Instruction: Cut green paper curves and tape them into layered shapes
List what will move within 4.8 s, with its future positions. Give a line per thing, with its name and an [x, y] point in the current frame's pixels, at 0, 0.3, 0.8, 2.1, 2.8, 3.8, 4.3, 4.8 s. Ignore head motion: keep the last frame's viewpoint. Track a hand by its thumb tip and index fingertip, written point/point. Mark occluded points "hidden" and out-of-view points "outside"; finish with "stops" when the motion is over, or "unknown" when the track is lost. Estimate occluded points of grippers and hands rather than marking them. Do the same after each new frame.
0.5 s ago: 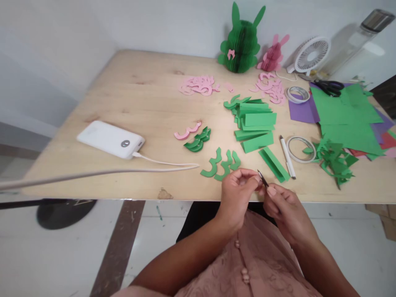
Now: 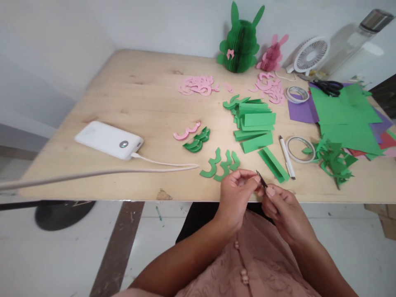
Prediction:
blue-handled thread snips: [264, 182] [263, 184] [264, 188] [266, 196] stops
left hand: [262, 177]/[258, 178] [262, 178]/[259, 180] [259, 180]/[256, 179] [260, 182]/[254, 183] [257, 182]/[254, 182] [261, 184]/[255, 185] [255, 178]/[252, 182] [261, 186]/[254, 176]
right hand: [266, 188]/[262, 199] [264, 190]/[261, 199] [261, 193]/[256, 195] [260, 200]/[260, 198] [261, 198]/[261, 195] [260, 200]/[258, 198] [260, 200]/[257, 197] [259, 202]/[254, 197]

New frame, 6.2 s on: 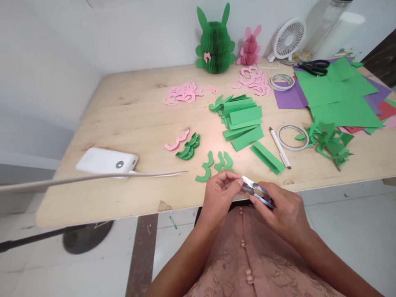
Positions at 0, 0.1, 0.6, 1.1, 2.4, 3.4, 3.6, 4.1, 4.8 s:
blue-handled thread snips: [258, 192] [258, 192] [259, 193] [260, 194] [261, 194] [259, 188] [262, 185] [263, 188] [266, 187]
small white tape piece: [244, 179] [244, 179] [244, 180] [246, 181] [248, 185] [247, 187] [248, 188] [252, 192] [252, 192]
left hand: [246, 180]/[243, 184] [246, 180]/[243, 184] [246, 183]/[244, 186] [245, 181]/[243, 184] [251, 186]/[247, 189] [249, 185]/[245, 190] [251, 188]/[247, 191] [255, 191]/[251, 197] [254, 192]/[252, 196]
right hand: [254, 197]/[255, 191] [254, 196]/[256, 191] [254, 199]/[254, 193] [255, 199]/[253, 194] [256, 199]/[249, 198] [259, 193]/[252, 198] [260, 191]/[253, 193] [250, 196]/[250, 195] [254, 194]/[254, 195]

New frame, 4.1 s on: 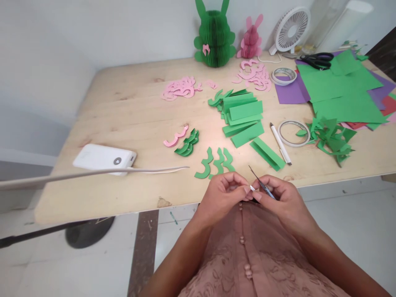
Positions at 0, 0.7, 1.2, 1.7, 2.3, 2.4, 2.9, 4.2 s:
small white tape piece: [252, 188] [252, 188] [254, 185] [254, 184] [252, 182] [251, 181] [250, 178] [250, 176]
left hand: [256, 187]/[251, 193] [254, 188]/[252, 193] [253, 187]/[251, 185] [257, 188]/[253, 189] [254, 183]/[251, 187] [254, 183]/[251, 186] [253, 180]/[249, 182] [255, 182]/[252, 184]
right hand: [250, 193]/[250, 192] [254, 190]/[254, 191] [255, 188]/[257, 191] [256, 186]/[258, 190] [254, 186]/[252, 184] [256, 186]/[253, 182] [261, 188]/[255, 194] [257, 194]/[250, 192]

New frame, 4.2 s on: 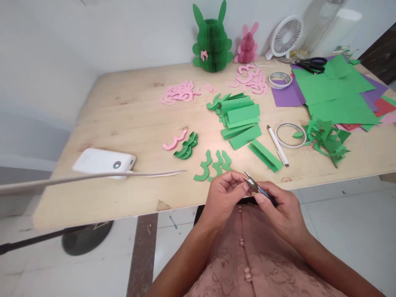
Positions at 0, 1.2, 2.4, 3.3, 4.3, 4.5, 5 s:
blue-handled thread snips: [259, 189] [259, 188] [260, 187] [261, 182] [252, 181] [244, 182] [241, 179]
small white tape piece: [247, 177] [247, 176] [248, 176] [247, 177] [229, 183] stops
left hand: [252, 184]/[250, 186] [253, 183]/[250, 185] [255, 184]/[251, 186] [250, 179]/[247, 181] [228, 190]/[228, 187] [226, 189]/[225, 185] [229, 191]/[227, 188]
right hand: [255, 195]/[248, 194] [254, 194]/[248, 192] [257, 192]/[248, 188] [262, 184]/[260, 198] [240, 185]/[238, 184] [234, 185]/[231, 185] [230, 185]/[232, 188]

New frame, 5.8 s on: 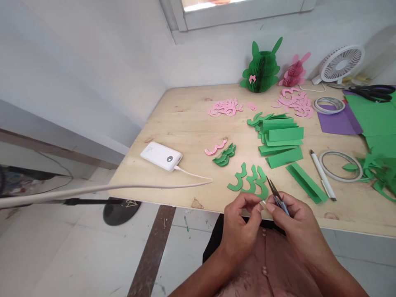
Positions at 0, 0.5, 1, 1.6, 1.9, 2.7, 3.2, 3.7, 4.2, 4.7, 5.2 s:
left hand: [259, 206]/[261, 206] [231, 195]/[235, 189] [232, 190]/[239, 187] [232, 189]/[240, 189] [230, 188]/[239, 187] [232, 187]/[237, 184] [235, 181]/[238, 174] [232, 166]/[232, 155] [237, 173]/[233, 156] [237, 168]/[238, 154] [234, 164]/[237, 153]

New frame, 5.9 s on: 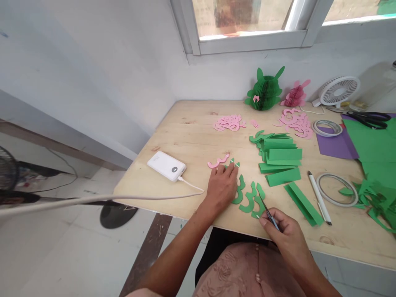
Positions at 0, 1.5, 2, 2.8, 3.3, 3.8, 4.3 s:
blue-handled thread snips: [270, 216] [275, 204] [274, 203] [274, 202] [275, 203] [273, 200] [268, 194]
small white tape piece: [258, 217] [262, 206] [262, 205] [262, 203] [262, 206] [261, 204] [255, 197]
green paper curve: [240, 188] [240, 186] [238, 185] [238, 188] [239, 188] [241, 191] [244, 211]
left hand: [232, 180]/[238, 170] [238, 192]/[238, 190] [232, 193]/[236, 193] [232, 194]/[235, 195] [233, 195]/[236, 196] [234, 197]/[241, 186] [244, 202]/[256, 201]
right hand: [260, 218]/[261, 225] [264, 208]/[266, 213] [263, 207]/[265, 212] [263, 206]/[264, 211] [263, 207]/[265, 212] [263, 205]/[265, 210] [257, 197]/[260, 203]

